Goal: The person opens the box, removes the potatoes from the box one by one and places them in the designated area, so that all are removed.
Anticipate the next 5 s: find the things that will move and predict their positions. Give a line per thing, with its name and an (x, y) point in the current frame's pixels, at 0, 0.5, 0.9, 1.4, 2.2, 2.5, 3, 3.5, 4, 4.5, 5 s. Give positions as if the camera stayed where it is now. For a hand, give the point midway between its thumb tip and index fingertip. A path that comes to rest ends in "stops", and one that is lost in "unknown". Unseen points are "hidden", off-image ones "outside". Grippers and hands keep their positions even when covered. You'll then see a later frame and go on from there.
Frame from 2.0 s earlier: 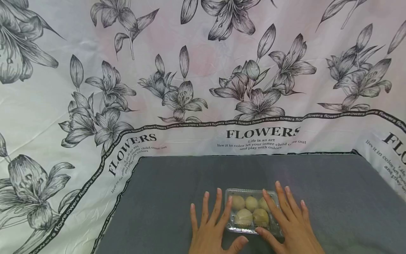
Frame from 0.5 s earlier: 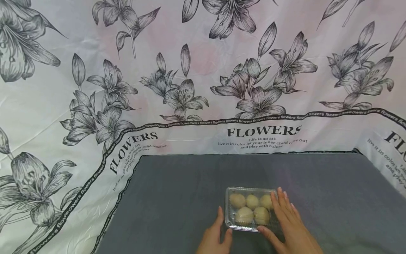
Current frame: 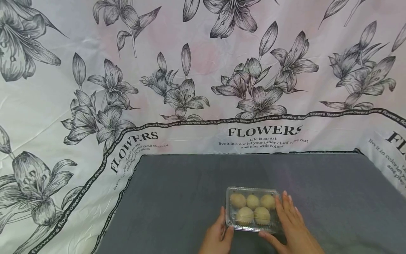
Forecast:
right hand: (269, 212) (271, 215) (270, 216) (271, 215) (272, 208) (273, 207) (273, 200) (275, 194) (281, 187) (281, 182) (280, 179)

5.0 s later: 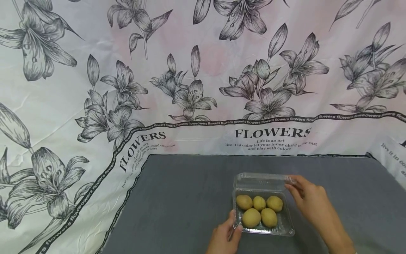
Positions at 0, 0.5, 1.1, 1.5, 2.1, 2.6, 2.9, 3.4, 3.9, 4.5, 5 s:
clear plastic clamshell box: (262, 205) (262, 203) (263, 200) (262, 198) stops
right hand: (288, 182) (287, 179) (284, 176) (283, 175) (282, 175) (281, 175) (281, 176) (280, 177) stops

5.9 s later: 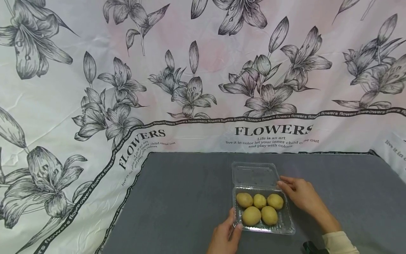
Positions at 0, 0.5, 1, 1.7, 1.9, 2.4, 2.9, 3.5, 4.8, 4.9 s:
right hand: (281, 178) (282, 174) (267, 176) (246, 196) (246, 198) (243, 199) (243, 198) (243, 202) stops

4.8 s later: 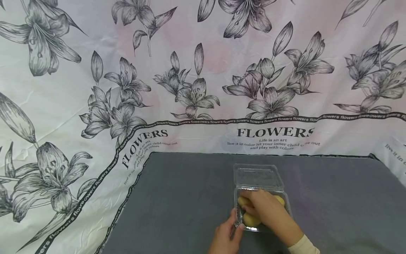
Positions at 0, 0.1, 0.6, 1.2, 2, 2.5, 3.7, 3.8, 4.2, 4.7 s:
small yellow potato: (245, 202) (245, 202) (245, 202) (246, 202) (248, 196) (253, 193) (275, 183) (276, 183) (284, 184) (290, 186)
right hand: (245, 204) (244, 203) (244, 201) (246, 201) (249, 197) (254, 195) (276, 185) (278, 184) (285, 185) (290, 186)

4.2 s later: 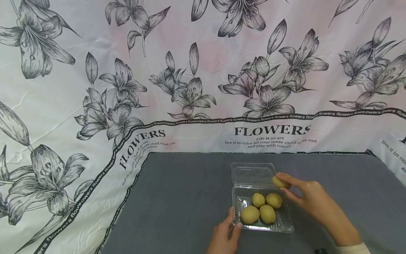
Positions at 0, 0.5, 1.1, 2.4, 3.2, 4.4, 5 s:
small yellow potato: (280, 182) (286, 183) (290, 186) (296, 192) stops
right hand: (282, 183) (287, 183) (290, 186) (295, 191) stops

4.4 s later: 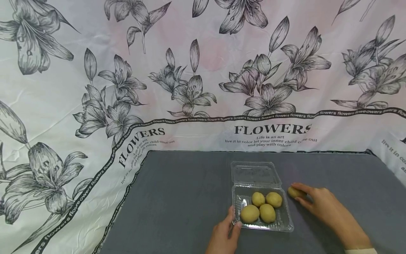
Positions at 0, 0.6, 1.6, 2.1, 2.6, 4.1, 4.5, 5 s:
right hand: (296, 191) (297, 192) (296, 191) (282, 191) (266, 200) (252, 211) stops

